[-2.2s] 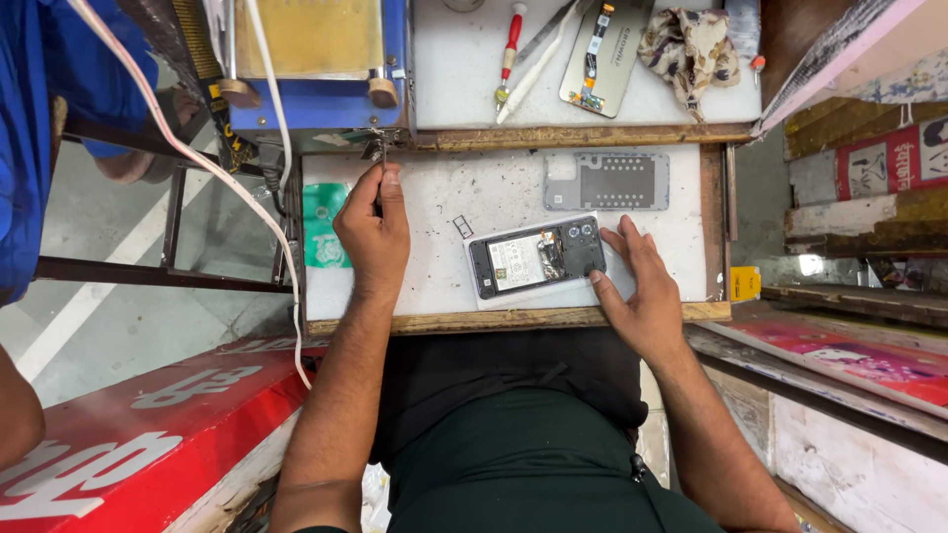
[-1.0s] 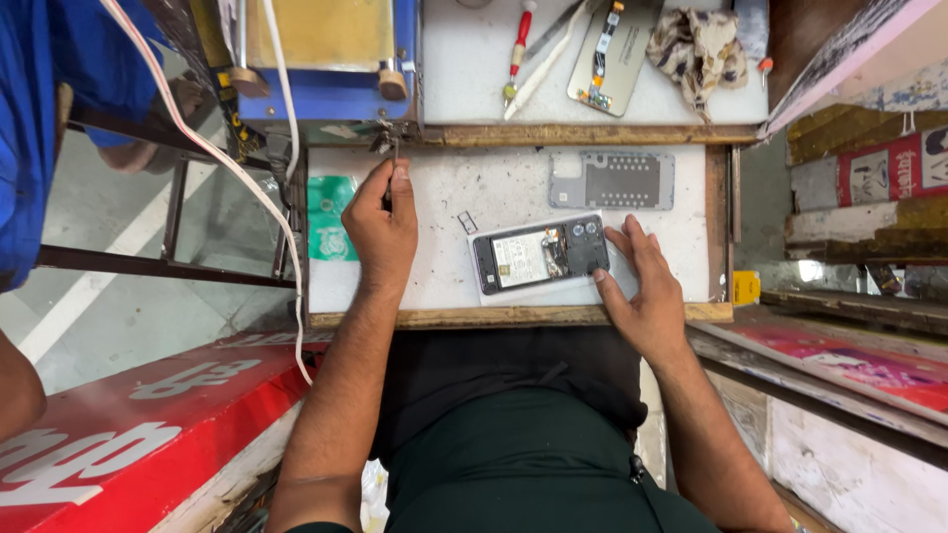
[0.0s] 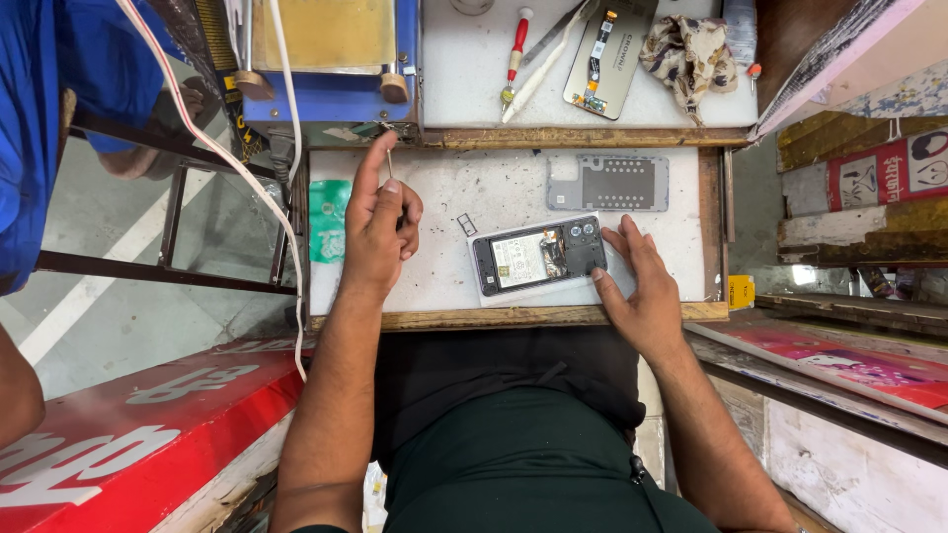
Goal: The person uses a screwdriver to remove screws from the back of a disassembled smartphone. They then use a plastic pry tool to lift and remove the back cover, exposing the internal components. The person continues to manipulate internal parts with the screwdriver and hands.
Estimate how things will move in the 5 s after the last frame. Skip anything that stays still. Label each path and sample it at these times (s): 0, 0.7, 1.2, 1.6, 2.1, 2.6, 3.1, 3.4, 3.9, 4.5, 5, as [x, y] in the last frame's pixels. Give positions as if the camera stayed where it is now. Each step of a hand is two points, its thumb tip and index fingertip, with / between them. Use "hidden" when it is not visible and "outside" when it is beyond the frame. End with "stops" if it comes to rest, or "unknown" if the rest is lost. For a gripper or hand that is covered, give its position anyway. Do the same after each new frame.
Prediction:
black and cream screwdriver: [393, 181] [358, 272] [387, 224] [392, 214] [414, 258] [423, 245] [433, 227] [431, 211] [403, 229] [409, 221] [432, 272]
left hand: [393, 183]/[393, 143] [396, 266]/[399, 251] [410, 232]/[357, 190] [414, 222]/[364, 186] [447, 269]/[384, 226] [458, 256]/[392, 213] [466, 239]/[402, 196] [463, 224]/[398, 181] [435, 235]/[369, 200] [437, 227]/[372, 192] [468, 279]/[394, 250]
right hand: [596, 273]/[627, 217] [634, 433]/[625, 425] outside outside [512, 359]/[501, 327] [504, 344]/[495, 315] [514, 336]/[502, 316] [515, 336]/[502, 316] [512, 326]/[504, 305] [482, 249]/[485, 239] [519, 269]/[507, 284]

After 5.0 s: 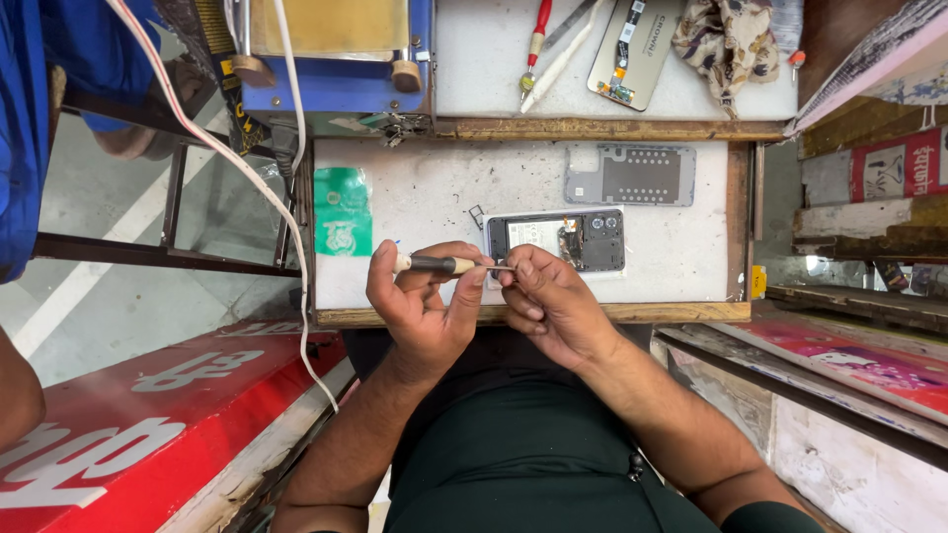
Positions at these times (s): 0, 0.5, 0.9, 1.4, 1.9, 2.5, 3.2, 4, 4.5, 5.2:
black and cream screwdriver: [441, 265] [438, 270] [439, 275] [439, 277] [434, 246] [460, 214] [480, 216] [486, 212] [487, 203] [398, 203]
left hand: [478, 272]/[403, 243] [473, 270]/[396, 254] [477, 275]/[404, 267] [481, 273]/[406, 275] [466, 245]/[416, 234] [485, 223]/[452, 194] [493, 210]/[501, 180] [487, 219]/[509, 186] [488, 216]/[502, 181] [417, 207]/[379, 173]
right hand: [530, 260]/[518, 275] [517, 263]/[510, 278] [516, 260]/[508, 272] [515, 260]/[503, 271] [509, 297]/[492, 281] [494, 325]/[485, 306] [496, 323]/[488, 301] [501, 315]/[493, 299] stops

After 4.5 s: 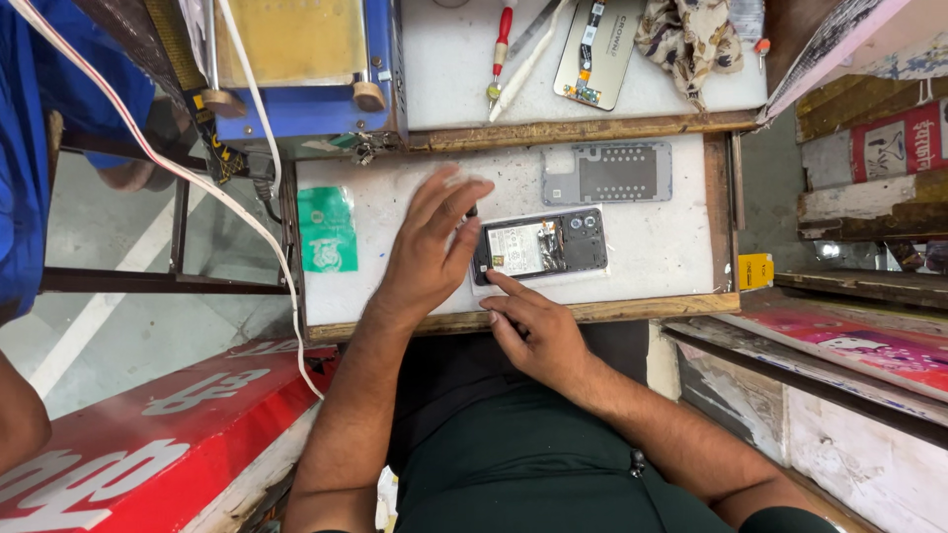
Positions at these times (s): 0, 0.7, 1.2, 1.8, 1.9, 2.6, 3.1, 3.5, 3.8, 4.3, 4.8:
black and cream screwdriver: [471, 212] [387, 218] [393, 221] [419, 269] [419, 270] [427, 271] [426, 278] [438, 281] [449, 280] hidden hidden
left hand: [473, 224]/[483, 190] [407, 219]/[365, 190] [413, 225]/[366, 189] [441, 274]/[394, 237] [440, 273]/[394, 240] [446, 275]/[405, 241] [447, 280]/[402, 255] [461, 280]/[423, 258] [468, 279]/[439, 260] [486, 295]/[502, 273] [478, 300]/[504, 268]

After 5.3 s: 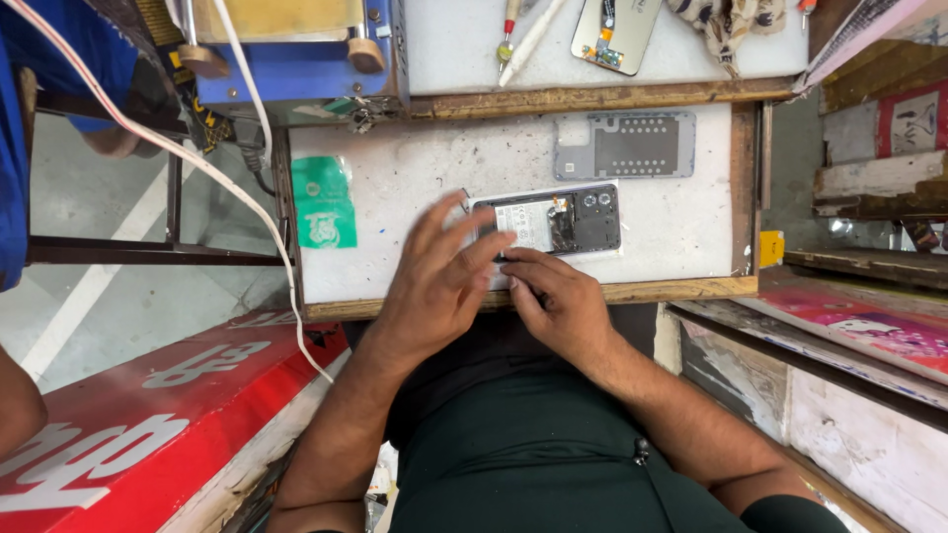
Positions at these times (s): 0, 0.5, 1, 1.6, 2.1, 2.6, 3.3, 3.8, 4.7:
black and cream screwdriver: hidden hidden hidden hidden [394, 224] [392, 197] [416, 214] [426, 215] [456, 246]
left hand: [480, 270]/[496, 238] [494, 265]/[496, 234] [497, 273]/[500, 241] [494, 265]/[519, 241] [415, 216]/[374, 191] [411, 194]/[375, 163] [434, 217]/[390, 178] [446, 219]/[401, 180] [474, 252]/[435, 210]

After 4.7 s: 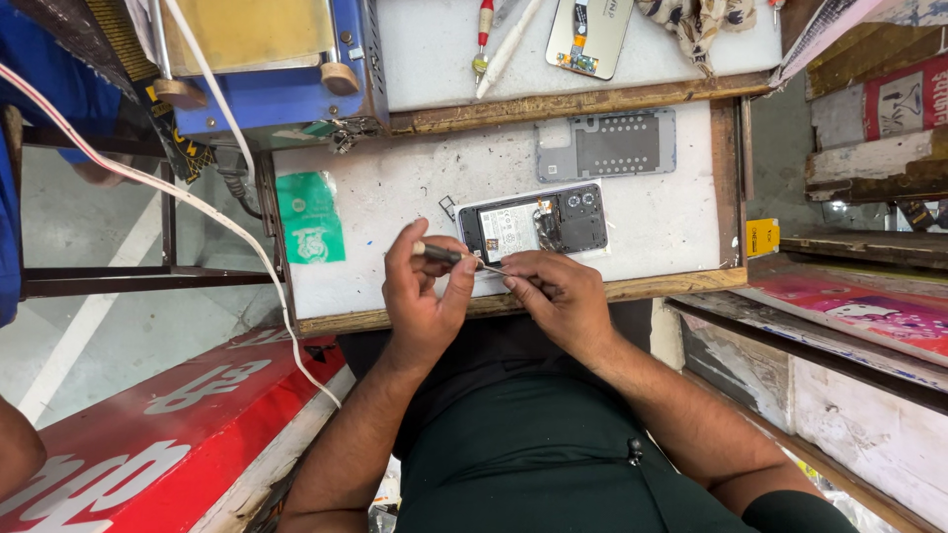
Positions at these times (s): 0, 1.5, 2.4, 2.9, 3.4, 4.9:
black and cream screwdriver: [447, 256] [444, 238] [463, 231] hidden hidden [429, 192]
left hand: [466, 260]/[424, 222] [461, 243]/[433, 214] [470, 239]/[472, 204] [477, 242]/[481, 208] [476, 236]/[486, 207] [436, 210]/[424, 169]
right hand: [508, 284]/[507, 271] [532, 273]/[520, 244] [591, 507]/[558, 516] outside [491, 359]/[468, 340] [538, 265]/[520, 202]

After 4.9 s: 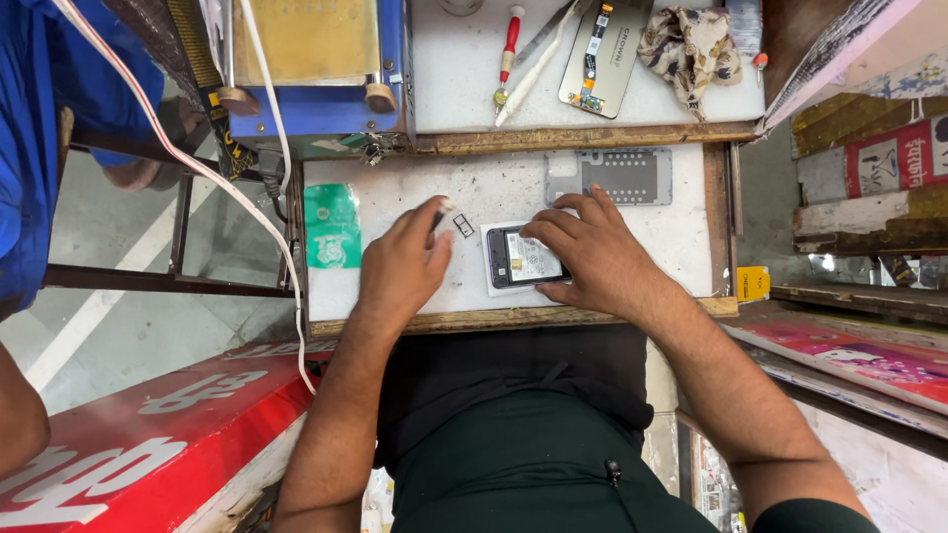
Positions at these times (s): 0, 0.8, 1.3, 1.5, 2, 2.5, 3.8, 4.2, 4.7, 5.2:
black and cream screwdriver: [441, 216] [387, 232] [359, 217] [367, 215] [345, 213] [341, 210] [504, 211] [502, 213] [505, 216] [523, 236]
small black SIM tray: [464, 225] [400, 235] stops
left hand: [447, 234]/[439, 194] [405, 243]/[390, 228] [371, 214]/[350, 207] [384, 210]/[363, 204] [362, 212]/[346, 192] [362, 206]/[331, 190] [525, 215]/[492, 170] [521, 215]/[490, 170] [523, 220]/[495, 176] [545, 231]/[538, 194]
right hand: [540, 292]/[526, 231] [622, 237]/[619, 224] [621, 225]/[623, 215] [616, 226]/[615, 217] [618, 230]/[614, 224] [622, 228]/[617, 220] [602, 239]/[592, 225] [599, 242]/[586, 230] [585, 249]/[577, 235] [589, 243]/[583, 230]

